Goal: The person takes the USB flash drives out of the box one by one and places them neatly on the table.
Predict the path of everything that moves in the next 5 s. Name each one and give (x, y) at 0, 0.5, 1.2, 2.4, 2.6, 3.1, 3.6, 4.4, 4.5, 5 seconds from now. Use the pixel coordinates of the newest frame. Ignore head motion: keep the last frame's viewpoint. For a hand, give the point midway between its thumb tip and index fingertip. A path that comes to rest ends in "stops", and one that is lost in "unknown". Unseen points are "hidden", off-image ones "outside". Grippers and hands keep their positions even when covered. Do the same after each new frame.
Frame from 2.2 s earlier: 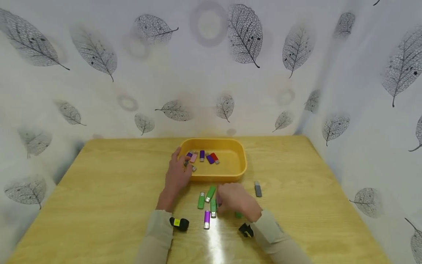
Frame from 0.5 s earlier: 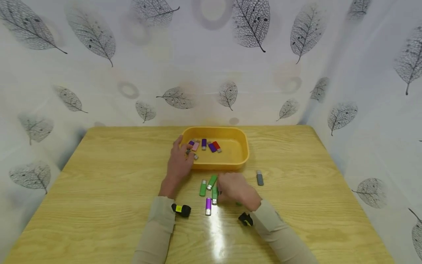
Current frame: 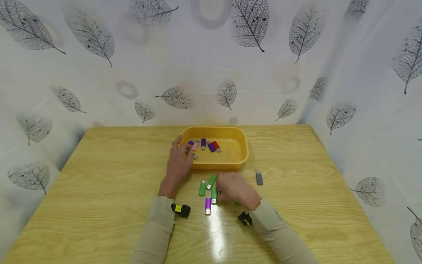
red USB flash drive: (216, 147) (216, 147) (216, 147) (216, 147) (215, 146) (215, 149) (215, 152) (218, 155) (219, 155) (221, 157)

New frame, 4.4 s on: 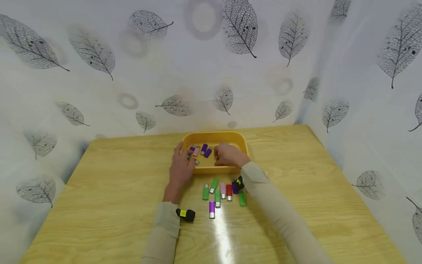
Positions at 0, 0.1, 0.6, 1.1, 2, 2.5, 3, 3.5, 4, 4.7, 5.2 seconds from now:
red USB flash drive: (218, 158) (219, 158) (221, 160) (226, 155) (234, 183) (240, 190) (245, 188) (248, 186) (249, 187) (250, 192) (250, 192)
right hand: (216, 162) (217, 162) (219, 163) (223, 159) (233, 186) (240, 196) (242, 194) (247, 190) (247, 190) (242, 177) (239, 173)

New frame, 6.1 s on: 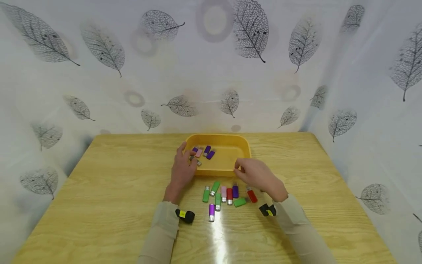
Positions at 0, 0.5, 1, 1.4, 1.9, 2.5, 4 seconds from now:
right hand: (235, 172) (220, 156) (215, 153) (214, 154) (213, 158) stops

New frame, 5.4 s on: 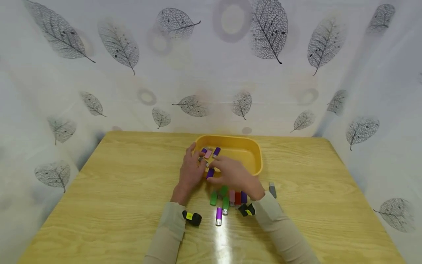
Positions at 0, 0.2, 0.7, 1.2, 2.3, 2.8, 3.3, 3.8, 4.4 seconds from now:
dark purple USB flash drive: (211, 173) (206, 178) (211, 180) (214, 187) (202, 193) stops
right hand: (208, 177) (205, 182) (210, 184) (212, 191) (207, 190) (237, 164) (237, 167) stops

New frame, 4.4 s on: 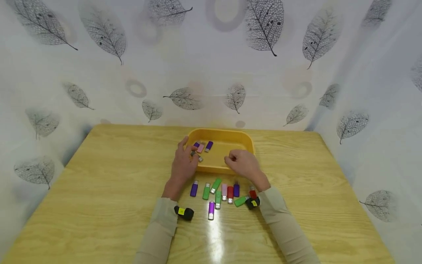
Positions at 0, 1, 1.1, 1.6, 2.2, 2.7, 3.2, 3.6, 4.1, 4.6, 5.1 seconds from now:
dark purple USB flash drive: (209, 146) (209, 146) (209, 146) (208, 149) (211, 150) (212, 151) (212, 152) (215, 152) (216, 154) (222, 155) (229, 162)
right hand: (229, 162) (218, 158) (215, 155) (205, 151) (209, 154) (209, 155) (212, 156) (212, 156) (215, 157) (220, 159) (224, 165)

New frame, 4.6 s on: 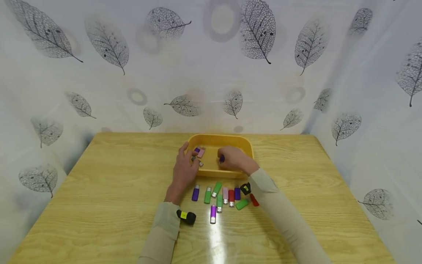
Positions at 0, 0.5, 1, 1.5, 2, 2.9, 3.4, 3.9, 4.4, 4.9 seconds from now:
dark purple USB flash drive: (222, 158) (229, 165) (232, 171) (237, 178) (238, 189) (245, 198) (247, 199) hidden hidden hidden
right hand: (220, 163) (224, 168) (230, 174) (235, 182) (236, 193) (242, 202) (243, 198) (245, 198) (246, 202) (245, 204)

